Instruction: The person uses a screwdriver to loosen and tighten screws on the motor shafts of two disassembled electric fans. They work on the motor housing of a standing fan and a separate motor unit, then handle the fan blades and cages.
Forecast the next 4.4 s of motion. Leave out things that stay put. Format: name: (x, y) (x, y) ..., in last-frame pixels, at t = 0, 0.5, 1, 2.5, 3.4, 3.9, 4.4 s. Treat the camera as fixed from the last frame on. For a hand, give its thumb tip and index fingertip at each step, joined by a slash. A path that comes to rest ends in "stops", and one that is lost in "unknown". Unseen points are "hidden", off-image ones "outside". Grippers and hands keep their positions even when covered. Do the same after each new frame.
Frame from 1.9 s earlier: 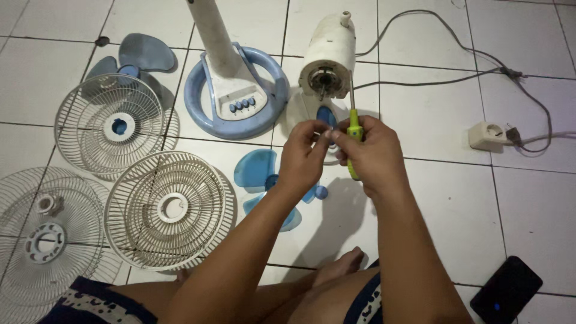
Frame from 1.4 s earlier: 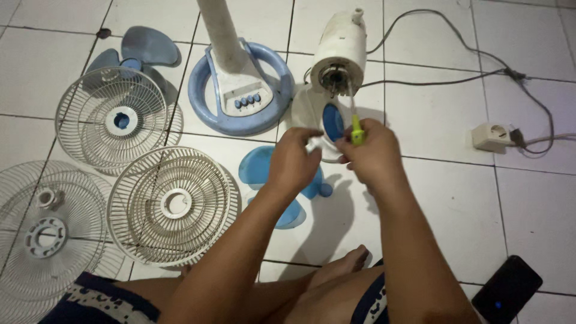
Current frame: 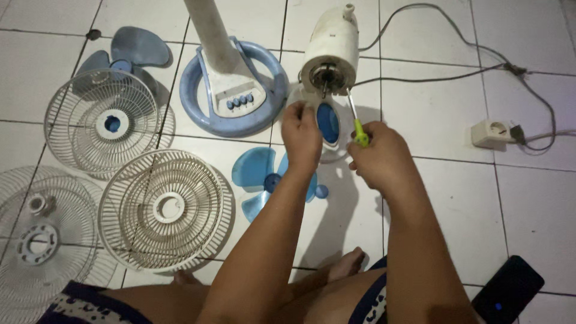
green-handled screwdriver: (360, 133) (363, 134) (366, 134) (381, 121) (379, 118) (371, 123) (373, 128)
white table fan body with motor: (326, 86) (326, 86) (326, 86) (324, 86) (308, 125) (299, 136) (308, 138)
left hand: (312, 101)/(313, 100) (327, 96)/(332, 100) (330, 93)/(331, 100) (337, 85)/(328, 77) (326, 127)/(338, 111) (301, 157)/(327, 118) (327, 154)/(342, 121)
right hand: (352, 147)/(356, 140) (353, 144)/(360, 140) (355, 147)/(363, 141) (371, 131)/(377, 125) (354, 125)/(358, 121) (350, 135)/(350, 130) (352, 137)/(353, 132)

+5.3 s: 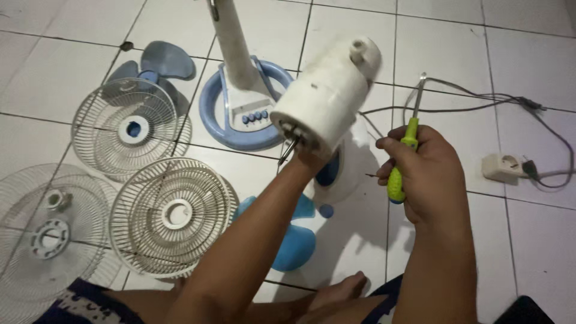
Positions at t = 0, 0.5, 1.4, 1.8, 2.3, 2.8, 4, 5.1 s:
green-handled screwdriver: (410, 137) (419, 131) (383, 136) (383, 137) (373, 142) (299, 211) (280, 213) (281, 229)
white table fan body with motor: (322, 131) (336, 122) (344, 124) (341, 127) (321, 137) stops
bright blue three-blade propeller: (275, 225) (275, 225) (275, 225) (275, 225) (275, 225) (245, 248) (213, 173) (126, 179)
left hand: (338, 130)/(338, 121) (343, 134)/(339, 128) (352, 126)/(344, 113) (344, 142)/(328, 115) (268, 199)/(263, 178) (276, 225)/(285, 216) (256, 162)/(252, 148) (231, 161)/(251, 152)
right hand: (386, 141)/(387, 137) (395, 139)/(400, 133) (366, 147)/(372, 131) (367, 151)/(372, 132) (365, 147)/(370, 132) (299, 218)/(306, 195) (283, 219)/(289, 208) (294, 193)/(303, 180)

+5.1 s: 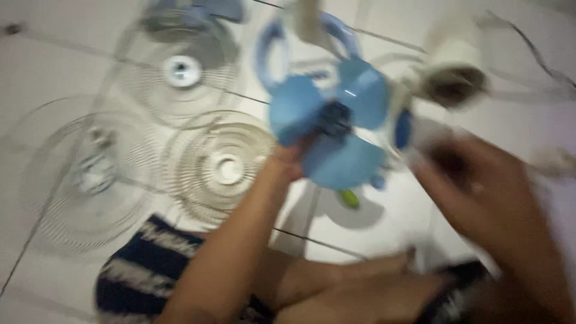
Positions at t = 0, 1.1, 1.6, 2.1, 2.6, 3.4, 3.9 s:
bright blue three-blade propeller: (333, 120) (318, 99) (345, 132) (362, 121) (364, 126) (377, 144) (418, 153)
left hand: (315, 112)/(335, 104) (294, 100)/(316, 99) (327, 123)/(341, 106) (341, 128)/(326, 110) (307, 102)/(313, 104) (370, 140)/(366, 134) (359, 125)/(359, 119)
right hand: (389, 155)/(396, 143) (383, 139)/(393, 119) (336, 158)/(357, 119) (403, 124)/(403, 120) (423, 137)/(453, 119) (359, 150)/(377, 134) (437, 157)/(418, 141)

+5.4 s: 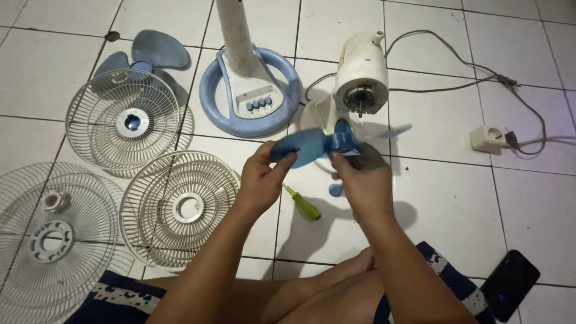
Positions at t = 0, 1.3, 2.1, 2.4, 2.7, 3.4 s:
bright blue three-blade propeller: (338, 142) (272, 214) (272, 218) (272, 216) (275, 220) (275, 220)
cream plastic fan grille: (186, 208) (186, 208) (188, 203) (187, 191) (209, 140) (276, 140)
left hand: (294, 158)/(295, 150) (212, 165)/(218, 146) (147, 171)/(135, 170) (143, 144)/(135, 144) (132, 120)/(126, 117) (204, 125)/(207, 122)
right hand: (331, 156)/(341, 149) (265, 229)/(287, 218) (260, 229)/(283, 220) (263, 229)/(283, 220) (285, 175)/(294, 164) (352, 136)/(354, 116)

